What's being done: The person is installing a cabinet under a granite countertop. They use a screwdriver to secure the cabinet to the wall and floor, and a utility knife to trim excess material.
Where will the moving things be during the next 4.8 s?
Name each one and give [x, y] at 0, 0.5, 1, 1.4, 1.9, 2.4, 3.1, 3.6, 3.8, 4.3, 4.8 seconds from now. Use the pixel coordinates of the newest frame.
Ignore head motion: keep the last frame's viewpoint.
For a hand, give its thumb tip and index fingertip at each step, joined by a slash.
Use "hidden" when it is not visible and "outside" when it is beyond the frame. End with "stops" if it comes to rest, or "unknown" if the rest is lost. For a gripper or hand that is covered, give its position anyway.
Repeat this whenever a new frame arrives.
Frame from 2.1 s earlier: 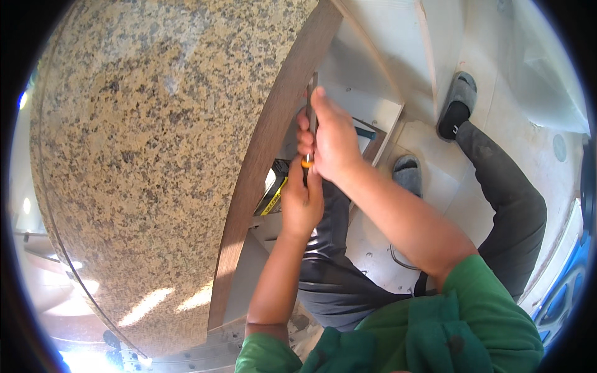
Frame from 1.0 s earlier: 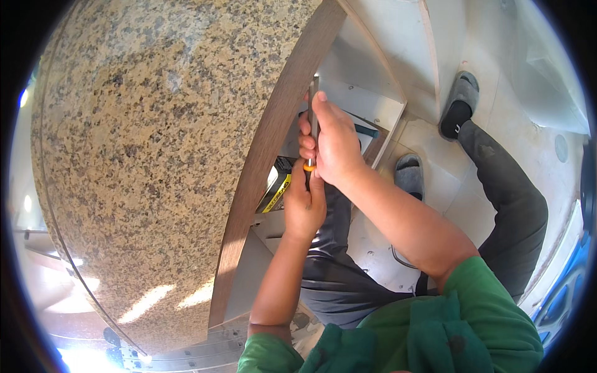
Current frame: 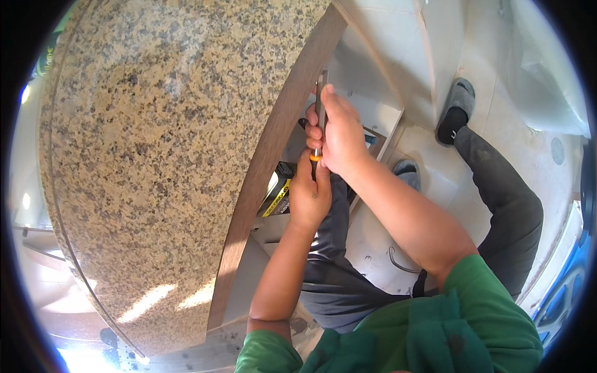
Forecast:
chisel with black and yellow handle: [317, 152] [315, 160] [316, 155] [316, 156] [336, 142] [455, 241] [446, 247] stops
left hand: [322, 165]/[313, 150] [321, 168]/[312, 156] [322, 167]/[313, 155] [323, 164]/[315, 152] [344, 155]/[336, 145] [320, 116]/[327, 104] [315, 81]/[318, 71] [296, 113]/[302, 98] [302, 97]/[309, 85] [316, 72]/[319, 64] [322, 71]/[320, 64]
right hand: [328, 86]/[311, 97] [325, 91]/[309, 106] [327, 89]/[311, 102] [328, 86]/[311, 95] [346, 76]/[327, 86] [462, 189]/[447, 197] [438, 215]/[433, 216] stops

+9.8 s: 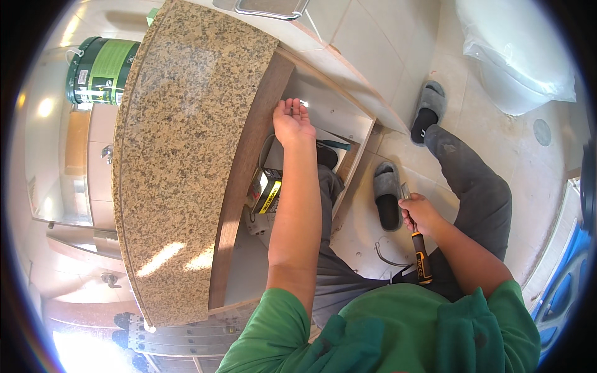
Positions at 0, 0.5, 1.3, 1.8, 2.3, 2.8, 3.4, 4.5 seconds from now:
left hand: [278, 103]/[283, 101] [287, 98]/[293, 94] [292, 74]/[297, 69] [292, 70]/[297, 69] [293, 72]/[296, 71] [303, 97]/[309, 96] [293, 72]/[296, 71] [316, 108]/[321, 110]

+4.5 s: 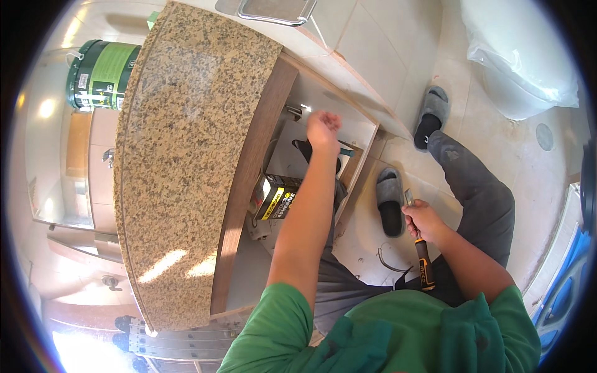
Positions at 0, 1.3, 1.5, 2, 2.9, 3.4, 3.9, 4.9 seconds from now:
chisel with black and yellow handle: [420, 240] [415, 233] [412, 236] [408, 237] [391, 228] [390, 221] [393, 224] [406, 206]
left hand: [319, 113]/[324, 115] [379, 234]/[379, 234] [379, 231]/[377, 237] [382, 230]/[377, 240] [373, 200]/[377, 194] [375, 202]/[380, 197] [381, 205]/[388, 199] [313, 189]/[320, 209]
right hand: [402, 209]/[407, 212] [407, 197]/[400, 202] [402, 202]/[395, 208] [396, 213]/[391, 219] [385, 233]/[385, 241] [385, 245]/[390, 239] [387, 244]/[392, 239] [390, 228]/[394, 225]

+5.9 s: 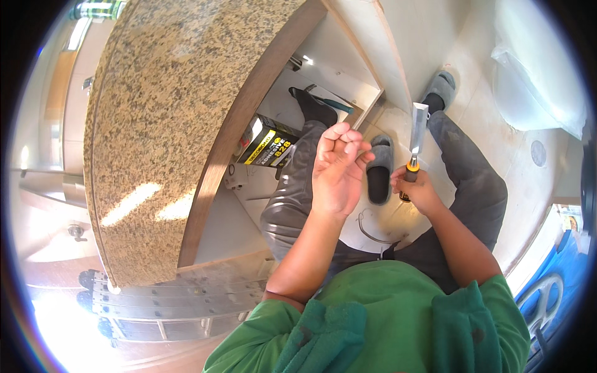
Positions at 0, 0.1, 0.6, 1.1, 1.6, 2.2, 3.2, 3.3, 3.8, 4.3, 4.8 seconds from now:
chisel with black and yellow handle: [413, 161] [414, 167] [375, 212] [353, 237] [356, 233] [348, 233] [338, 237] [339, 236] [339, 240] [340, 243] [344, 241]
left hand: [346, 138]/[348, 130] [350, 150]/[350, 132] [369, 196]/[380, 190] [301, 212]/[288, 181] [281, 210]/[262, 179] [281, 211]/[262, 187] [288, 212]/[262, 187] [289, 212]/[262, 188] stops
right hand: [394, 182]/[395, 181] [392, 193]/[392, 192] [378, 227]/[357, 222] [362, 223]/[350, 228] [340, 245]/[353, 224] [331, 244]/[345, 228] [326, 243]/[341, 242] [329, 243]/[339, 242] [326, 245]/[337, 246] stops

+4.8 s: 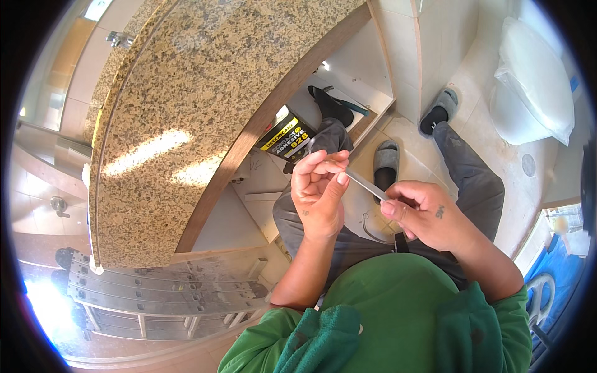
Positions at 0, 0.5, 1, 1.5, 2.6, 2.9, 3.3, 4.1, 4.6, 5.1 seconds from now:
chisel with black and yellow handle: [396, 203] [403, 202] [411, 198] [421, 194] [431, 177] [434, 175] [445, 172] [439, 180] [437, 184] [425, 198]
left hand: [346, 177]/[319, 151] [346, 177]/[322, 153] [348, 177]/[326, 155] [351, 180]/[330, 157] [353, 184]/[336, 156] [356, 187]/[338, 156] [330, 192]/[329, 149] [329, 196]/[335, 158] [320, 162]/[333, 184] [329, 182]/[305, 159]
right hand: [383, 205]/[387, 215] [386, 205]/[396, 210] [389, 204]/[402, 197] [396, 204]/[406, 186] [408, 195]/[413, 166] [412, 194]/[414, 166] [426, 190]/[431, 160] [420, 198]/[426, 166] [420, 199]/[423, 169] [403, 207]/[405, 181]

